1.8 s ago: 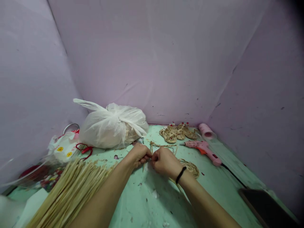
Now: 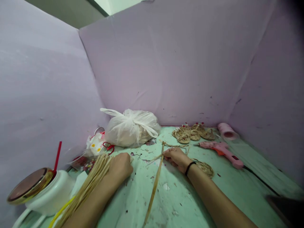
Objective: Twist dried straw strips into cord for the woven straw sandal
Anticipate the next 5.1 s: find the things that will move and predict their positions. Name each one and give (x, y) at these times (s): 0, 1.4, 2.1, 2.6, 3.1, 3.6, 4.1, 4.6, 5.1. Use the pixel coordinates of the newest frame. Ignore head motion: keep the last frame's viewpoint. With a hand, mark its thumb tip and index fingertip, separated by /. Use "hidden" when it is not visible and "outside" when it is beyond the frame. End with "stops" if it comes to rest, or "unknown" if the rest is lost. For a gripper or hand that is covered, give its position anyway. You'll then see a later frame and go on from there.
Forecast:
dried straw strip: hidden (152, 168) (155, 170) (166, 173) (174, 176) (181, 178) (180, 178) (183, 180) hidden
left hand: (128, 165)/(128, 167) (162, 156)/(162, 155) (162, 156)/(161, 155) (167, 157)/(164, 157) (167, 155)/(165, 156) (167, 155)/(164, 157) (165, 157)/(165, 157) (165, 157)/(163, 156) (164, 154)/(158, 154)
right hand: (164, 156)/(167, 158) (167, 155)/(167, 155) (166, 155)/(167, 156) (167, 156)/(167, 156) (168, 154)/(167, 153) (167, 156)/(168, 157) (167, 156)/(168, 158) (167, 157)/(168, 158) (167, 161)/(166, 163)

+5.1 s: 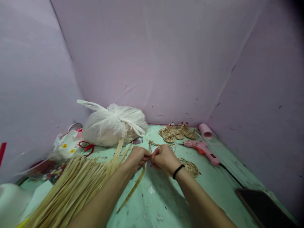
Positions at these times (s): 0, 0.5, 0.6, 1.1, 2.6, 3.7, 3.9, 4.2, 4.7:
left hand: (151, 155)/(145, 155) (150, 157)/(149, 157) (150, 156)/(148, 157) (150, 156)/(148, 157) (150, 155)/(147, 156) (143, 161)/(143, 162) (153, 167)/(154, 167) (149, 157)/(147, 158) (149, 158)/(148, 159)
right hand: (154, 161)/(152, 164) (159, 163)/(158, 163) (158, 165)/(158, 166) (160, 173)/(161, 173) (163, 162)/(163, 162) (149, 157)/(150, 158) (151, 159)/(152, 158) stops

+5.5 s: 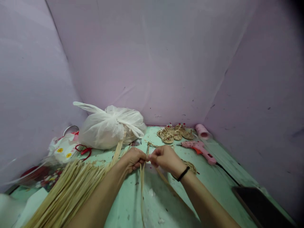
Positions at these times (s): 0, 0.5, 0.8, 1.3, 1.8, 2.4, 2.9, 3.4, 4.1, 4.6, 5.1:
left hand: (148, 159)/(143, 160) (145, 163)/(145, 165) (148, 167)/(147, 166) (146, 156)/(149, 160) (149, 163)/(148, 164) (148, 161)/(143, 161) (145, 165)/(144, 166) (154, 172)/(151, 170) (149, 164)/(148, 166) (150, 165)/(147, 165) (147, 165)/(146, 166)
right hand: (150, 158)/(152, 163) (150, 162)/(152, 164) (150, 162)/(153, 163) (151, 160)/(153, 163) (153, 163)/(154, 166) (149, 159)/(152, 166) (150, 165)/(152, 166) (151, 164)/(152, 164) (152, 165)/(151, 164) (155, 166)/(156, 171) (152, 171)/(152, 178)

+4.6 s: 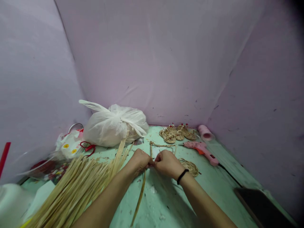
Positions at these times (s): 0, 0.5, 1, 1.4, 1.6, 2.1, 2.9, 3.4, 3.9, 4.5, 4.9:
left hand: (152, 163)/(150, 163) (149, 163)/(148, 164) (149, 163)/(145, 163) (146, 165)/(146, 166) (150, 171)/(149, 169) (150, 161)/(153, 165) (149, 166)/(147, 168) (149, 164)/(147, 165) (148, 173)/(148, 172) (152, 164)/(153, 169) (150, 169)/(148, 168)
right hand: (157, 165)/(158, 169) (153, 169)/(154, 175) (151, 163)/(151, 162) (152, 165)/(154, 166) (152, 165)/(155, 164) (152, 163)/(154, 165) (153, 168)/(152, 171) (151, 164)/(151, 164) (152, 166)/(153, 165) (152, 166)/(153, 167) (155, 168)/(155, 170)

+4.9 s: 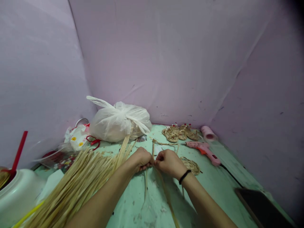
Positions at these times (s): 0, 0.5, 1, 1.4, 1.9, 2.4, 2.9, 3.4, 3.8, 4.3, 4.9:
dried straw strip: hidden hidden hidden hidden (117, 168) (119, 164) (138, 165) (136, 178) (137, 177) (143, 178) (155, 183)
left hand: (153, 165)/(151, 163) (152, 160)/(148, 161) (151, 163)/(151, 164) (147, 164)/(148, 165) (127, 145)/(125, 147) (131, 146)/(131, 146) (154, 150)/(150, 150) (151, 163)/(150, 166) (153, 163)/(152, 166) (152, 163)/(151, 165) (153, 166)/(156, 164)

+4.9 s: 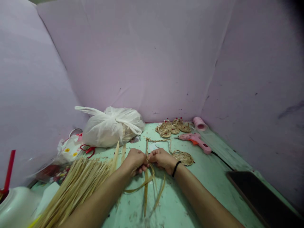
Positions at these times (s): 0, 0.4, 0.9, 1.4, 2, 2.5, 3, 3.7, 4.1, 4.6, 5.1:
dried straw strip: (148, 181) (153, 184) (156, 192) (156, 191) (161, 195) (161, 190) (170, 195) (168, 195) (168, 195) (166, 197) (165, 192)
left hand: (146, 164)/(148, 162) (145, 172)/(145, 172) (138, 157)/(139, 153) (145, 162)/(148, 163) (146, 161)/(142, 162) (144, 162)/(141, 162) (144, 164)/(142, 164) (144, 163)/(142, 164) (146, 164)/(140, 164) (147, 164)/(141, 164) (144, 163)/(141, 163)
right hand: (151, 162)/(151, 162) (151, 163)/(150, 164) (149, 161)/(150, 163) (148, 160)/(150, 163) (149, 166)/(149, 169) (147, 156)/(147, 158) (148, 163)/(148, 167) (149, 173)/(158, 174) (151, 178)/(159, 177) (151, 180)/(158, 179) (147, 159)/(147, 161)

